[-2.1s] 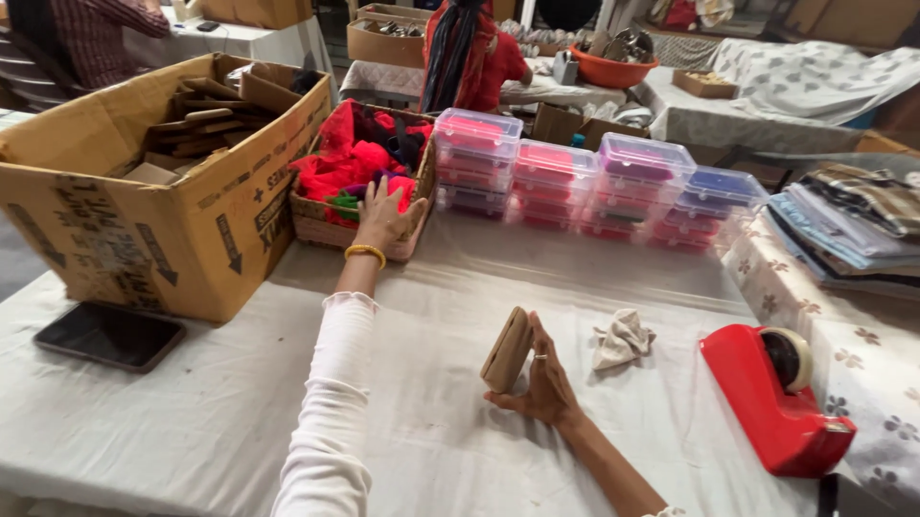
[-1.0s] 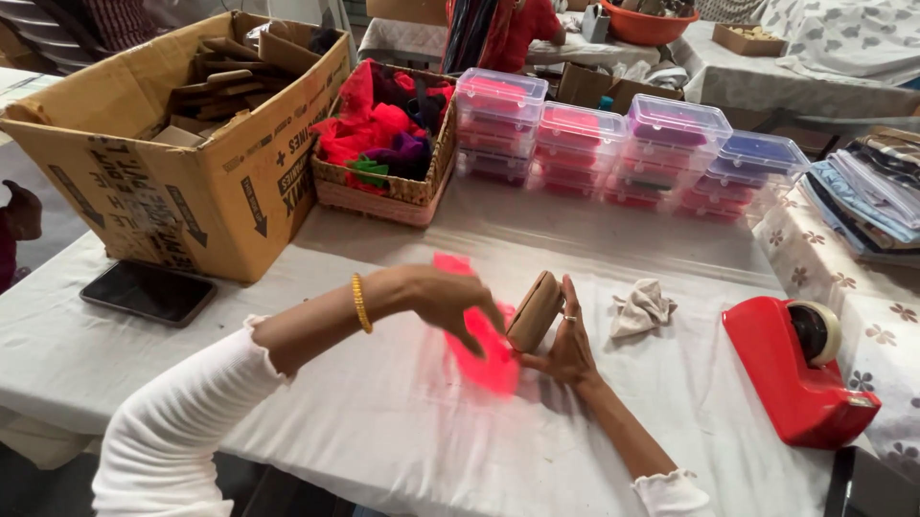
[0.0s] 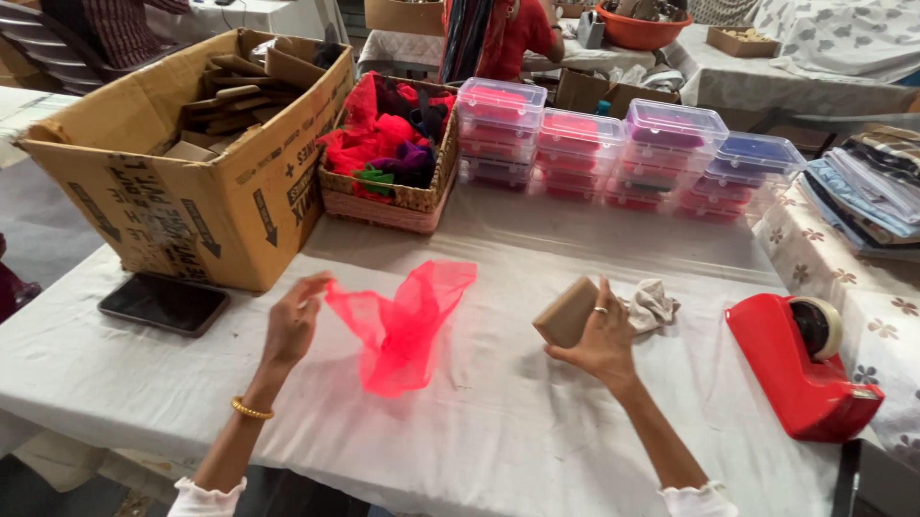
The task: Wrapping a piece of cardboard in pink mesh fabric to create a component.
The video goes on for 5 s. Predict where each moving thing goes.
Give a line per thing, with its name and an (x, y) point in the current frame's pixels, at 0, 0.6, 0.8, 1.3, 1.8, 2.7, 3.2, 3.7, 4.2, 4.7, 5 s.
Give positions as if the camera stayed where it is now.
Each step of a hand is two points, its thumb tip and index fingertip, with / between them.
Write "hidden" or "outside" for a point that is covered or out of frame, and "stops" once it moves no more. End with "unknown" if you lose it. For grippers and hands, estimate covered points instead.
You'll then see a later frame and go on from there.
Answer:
pink mesh fabric: (405, 327) (383, 344) (377, 335) (478, 333) (507, 343) (502, 300) (499, 332) (490, 381) (492, 380) (488, 391) (489, 390)
brown cardboard piece: (568, 313) (575, 340) stops
left hand: (316, 299)/(327, 276) (374, 332)/(401, 311) (377, 289)/(376, 286) (405, 261)/(412, 266) (457, 329)/(457, 284) (457, 352)/(455, 330) (439, 372)/(460, 363) (426, 357)/(449, 309) (417, 279)/(416, 272) (443, 361)/(450, 362) (446, 348)/(459, 314)
right hand: (546, 352)/(610, 278) (441, 373)/(436, 314) (439, 339)/(428, 300) (624, 372)/(617, 357) (597, 305)/(619, 289) (535, 366)/(527, 325) (583, 378)/(554, 357) (572, 274)/(583, 256) (576, 294)/(576, 282) (633, 321)/(636, 329) (628, 342)/(630, 353)

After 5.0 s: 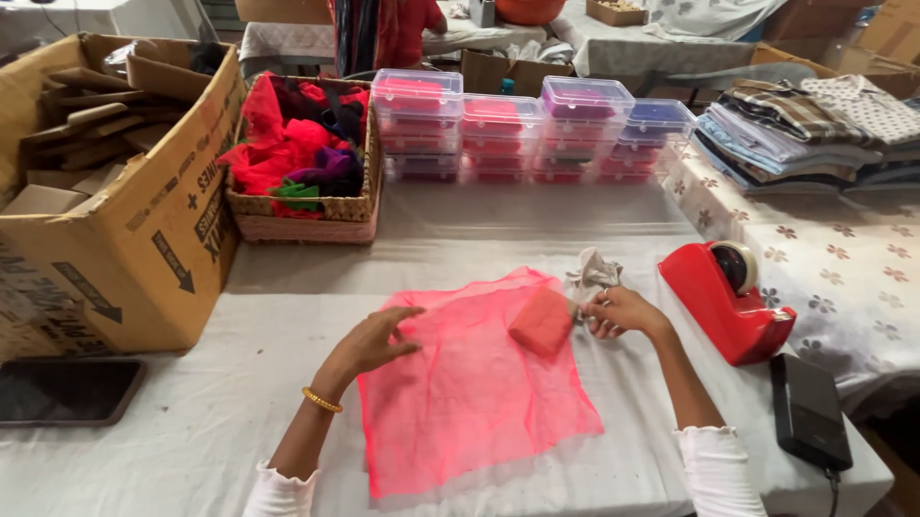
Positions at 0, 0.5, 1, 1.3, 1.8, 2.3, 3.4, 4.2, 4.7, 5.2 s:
pink mesh fabric: (471, 385) (469, 372) (471, 371) (470, 369) (468, 366) (471, 364) (476, 372) (471, 367) (464, 359) (466, 358)
brown cardboard piece: (543, 320) (551, 322) (574, 306) (652, 329) (649, 337) (645, 337) (478, 292) (463, 299) (458, 298) (459, 288)
left hand: (419, 353)/(423, 315) (404, 325)/(396, 297) (406, 324)/(397, 293) (405, 324)/(397, 292) (404, 323)/(396, 291) (405, 322)/(398, 291) (384, 304)/(361, 279) (444, 280)/(428, 250) (446, 302)/(424, 277) (452, 296)/(428, 264)
right hand: (585, 307)/(587, 316) (565, 312)/(579, 311) (591, 294)/(600, 283) (647, 292)/(641, 303) (621, 354)/(635, 305) (620, 356)/(633, 308) (471, 317)/(450, 270) (471, 284)/(477, 260) (469, 308)/(465, 278) (472, 309)/(468, 260)

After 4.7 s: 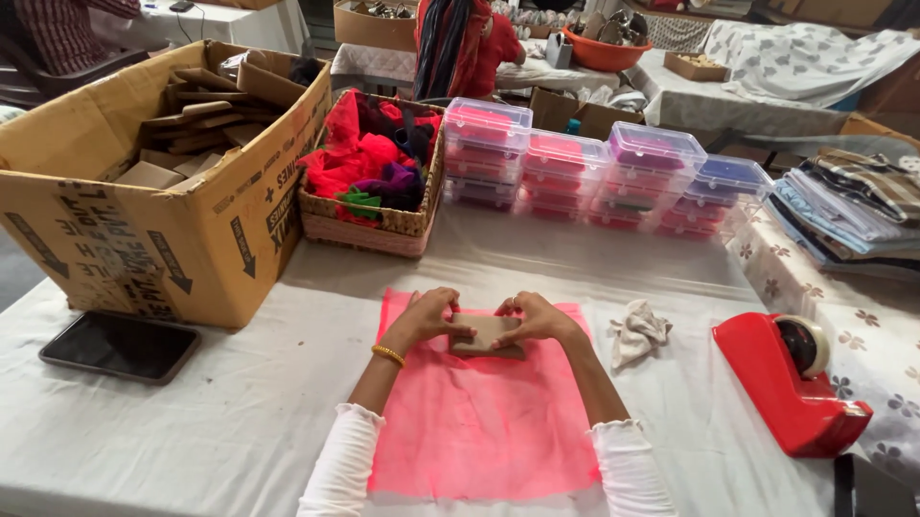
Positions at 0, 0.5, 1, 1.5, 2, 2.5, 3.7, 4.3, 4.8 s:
pink mesh fabric: (483, 396) (486, 397) (489, 392) (488, 395) (487, 404) (493, 403) stops
brown cardboard piece: (486, 335) (488, 324) (491, 321) (495, 352) stops
left hand: (474, 336)/(456, 306) (481, 331)/(461, 295) (471, 328)/(467, 297) (446, 360)/(448, 336) (425, 304)/(417, 303) (486, 406)/(467, 322) (488, 415)/(473, 323) (491, 387)/(489, 334) (489, 393)/(473, 319)
right hand: (496, 346)/(497, 313) (499, 348)/(502, 297) (506, 332)/(508, 298) (523, 369)/(516, 352) (517, 398)/(528, 376) (551, 362)/(562, 327) (618, 419)/(624, 383) (517, 362)/(524, 331) (518, 392)/(521, 329)

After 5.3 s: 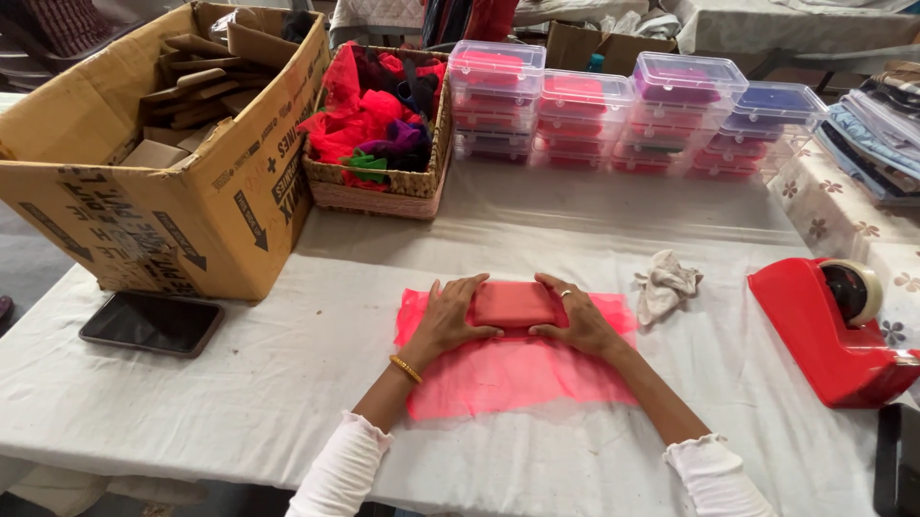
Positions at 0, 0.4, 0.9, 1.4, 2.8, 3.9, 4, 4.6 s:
brown cardboard piece: (512, 304) (513, 306) (516, 315) (516, 316) (518, 331) (518, 322) (518, 322) (525, 329)
left hand: (501, 336)/(485, 275) (501, 331)/(487, 278) (481, 343)/(477, 258) (427, 256)/(438, 233) (494, 359)/(502, 293) (373, 257)/(380, 225) (441, 263)/(437, 238) (494, 352)/(502, 300)
right hand: (531, 332)/(540, 274) (536, 324)/(541, 274) (531, 338)/(536, 291) (529, 338)/(530, 290) (537, 364)/(531, 297) (586, 288)/(598, 261) (566, 291)/(573, 266) (540, 347)/(538, 298)

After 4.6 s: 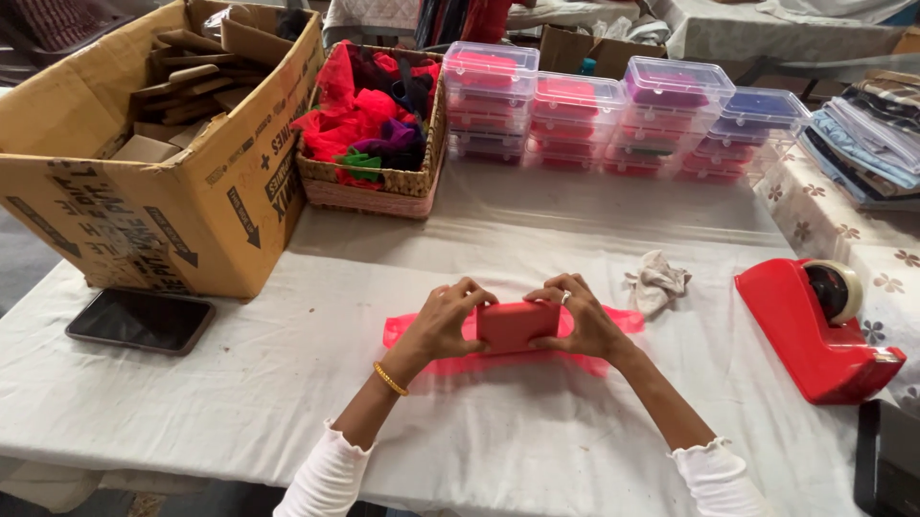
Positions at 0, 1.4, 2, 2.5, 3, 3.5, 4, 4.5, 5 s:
pink mesh fabric: (515, 337) (517, 371) (510, 321) (514, 333) (509, 338) (507, 336) (503, 330) stops
brown cardboard piece: (517, 326) (517, 367) (510, 321) (514, 332) (516, 335) (510, 336) (516, 328) (508, 332) (506, 333)
left hand: (487, 349)/(495, 297) (499, 390)/(497, 357) (480, 317)/(487, 310) (468, 364)/(475, 320) (378, 299)/(380, 301) (449, 365)/(439, 332) (421, 336)/(424, 335) (467, 303)/(471, 302) (470, 297)/(473, 296)
right hand: (533, 343)/(531, 295) (538, 404)/(523, 344) (540, 336)/(521, 306) (537, 352)/(539, 300) (563, 363)/(563, 311) (573, 333)/(570, 324) (566, 303)/(552, 294) (529, 335)/(522, 301) (513, 331)/(516, 303)

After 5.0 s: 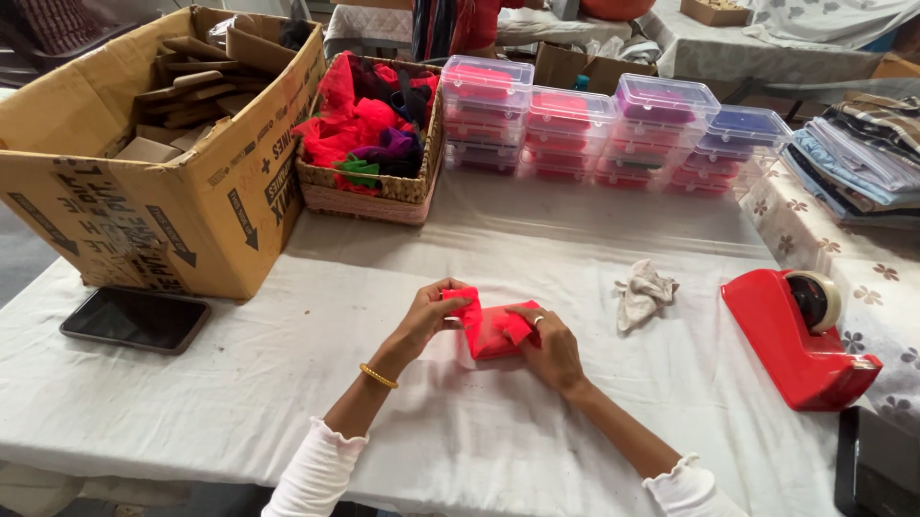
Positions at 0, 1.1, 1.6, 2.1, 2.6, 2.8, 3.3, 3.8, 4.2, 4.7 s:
pink mesh fabric: (496, 329) (506, 321) (514, 320) (505, 323) (511, 321) (513, 320) (505, 328) (506, 325) (512, 307) (505, 318)
brown cardboard piece: (500, 333) hidden hidden hidden hidden hidden (505, 331) (506, 327) (512, 307) (505, 318)
left hand: (466, 297)/(469, 296) (508, 329)/(510, 309) (514, 333)/(507, 287) (507, 307)/(508, 303) (515, 317)/(519, 298) (514, 318)/(514, 294) (482, 285)/(472, 260) (481, 367)/(496, 315) (495, 324)/(493, 279) (493, 324)/(503, 301)
right hand: (507, 330)/(511, 304) (518, 320)/(523, 289) (543, 308)/(544, 279) (519, 337)/(514, 316) (519, 330)/(522, 309) (517, 326)/(538, 291) (520, 330)/(521, 317) (531, 356)/(512, 313) (534, 324)/(533, 293) (521, 333)/(526, 309)

